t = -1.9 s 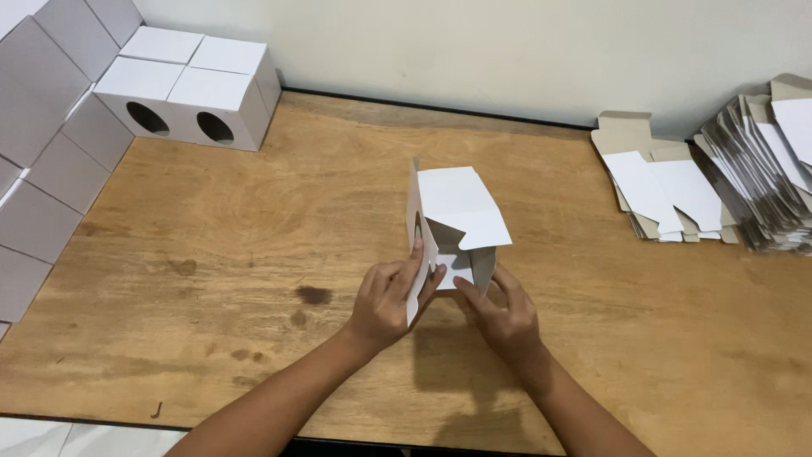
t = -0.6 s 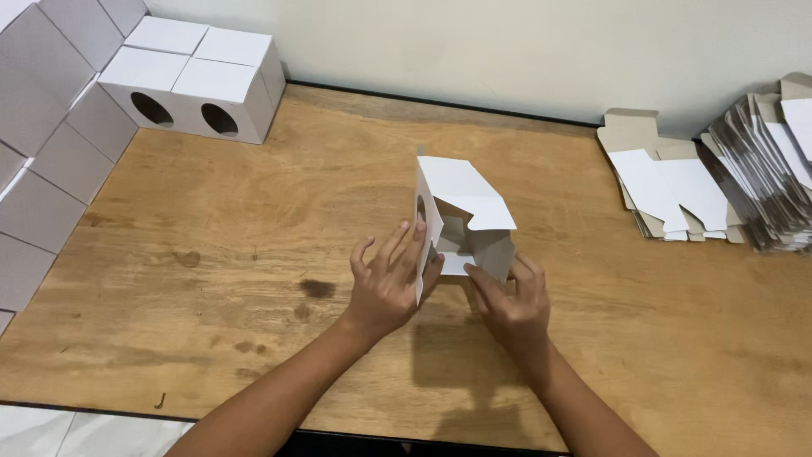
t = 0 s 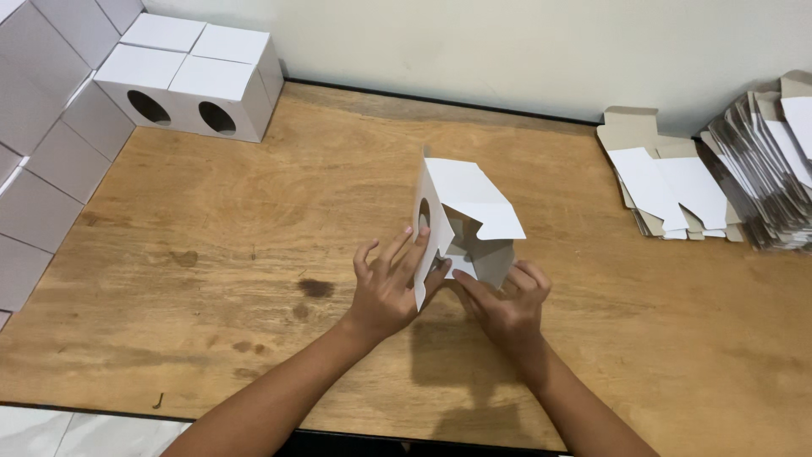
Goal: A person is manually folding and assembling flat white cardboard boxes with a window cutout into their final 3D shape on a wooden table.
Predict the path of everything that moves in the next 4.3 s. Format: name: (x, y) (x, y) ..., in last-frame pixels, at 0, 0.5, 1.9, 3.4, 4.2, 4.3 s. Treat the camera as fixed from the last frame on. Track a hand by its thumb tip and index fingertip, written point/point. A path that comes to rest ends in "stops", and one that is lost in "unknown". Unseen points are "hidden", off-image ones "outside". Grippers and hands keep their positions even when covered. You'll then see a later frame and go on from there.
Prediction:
white cardboard box with oval window: (463, 225) (463, 224) (422, 220) (460, 227) (450, 223) (451, 225)
left hand: (444, 269)/(445, 264) (447, 278)/(435, 259) (427, 267)/(385, 252) (423, 255)/(443, 241) (424, 254)/(425, 246) (424, 258)/(429, 246)
right hand: (461, 276)/(461, 278) (465, 275)/(454, 277) (474, 270)/(467, 262) (490, 290)/(491, 255) (466, 277)/(456, 268) (468, 271)/(455, 260)

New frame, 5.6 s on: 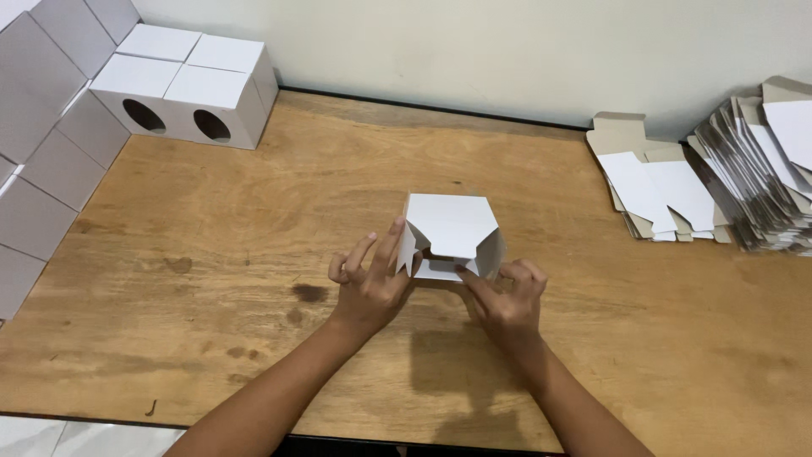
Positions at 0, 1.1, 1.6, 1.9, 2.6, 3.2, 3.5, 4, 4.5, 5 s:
white cardboard box with oval window: (449, 235) (447, 238) (449, 243) (450, 241) (445, 248) (430, 234) (433, 218) (442, 218) stops
left hand: (418, 261)/(416, 261) (435, 282)/(437, 265) (438, 287)/(436, 277) (434, 282)/(432, 272) (450, 300)/(459, 289) (402, 292)/(387, 230) (419, 281)/(390, 223) (435, 294)/(432, 253) (426, 287)/(442, 249) (428, 288)/(420, 246)
right hand: (467, 273)/(465, 274) (459, 275)/(455, 284) (449, 277)/(453, 284) (444, 283)/(462, 282) (452, 291)/(447, 265) (439, 288)/(440, 281) (449, 288)/(458, 273) (464, 271)/(485, 239) (459, 275)/(495, 228) (475, 272)/(480, 242)

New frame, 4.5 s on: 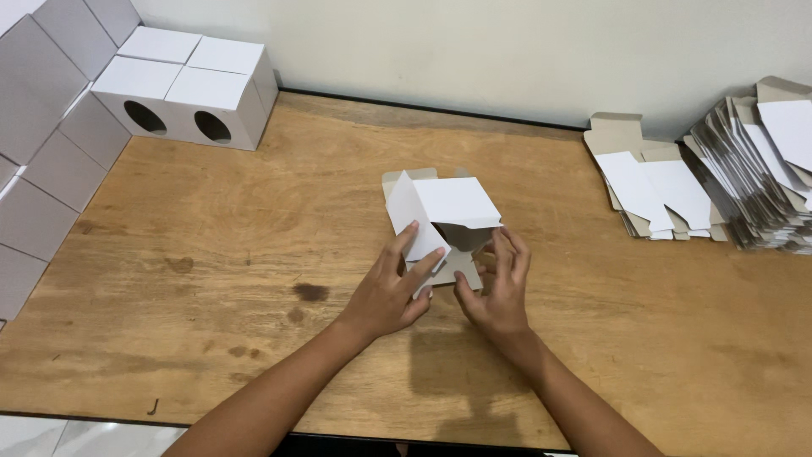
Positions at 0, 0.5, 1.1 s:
left hand: (426, 285)/(441, 247) (428, 286)/(420, 244) (420, 274)/(401, 226)
right hand: (458, 274)/(494, 226) (474, 270)/(479, 240) (470, 271)/(471, 284)

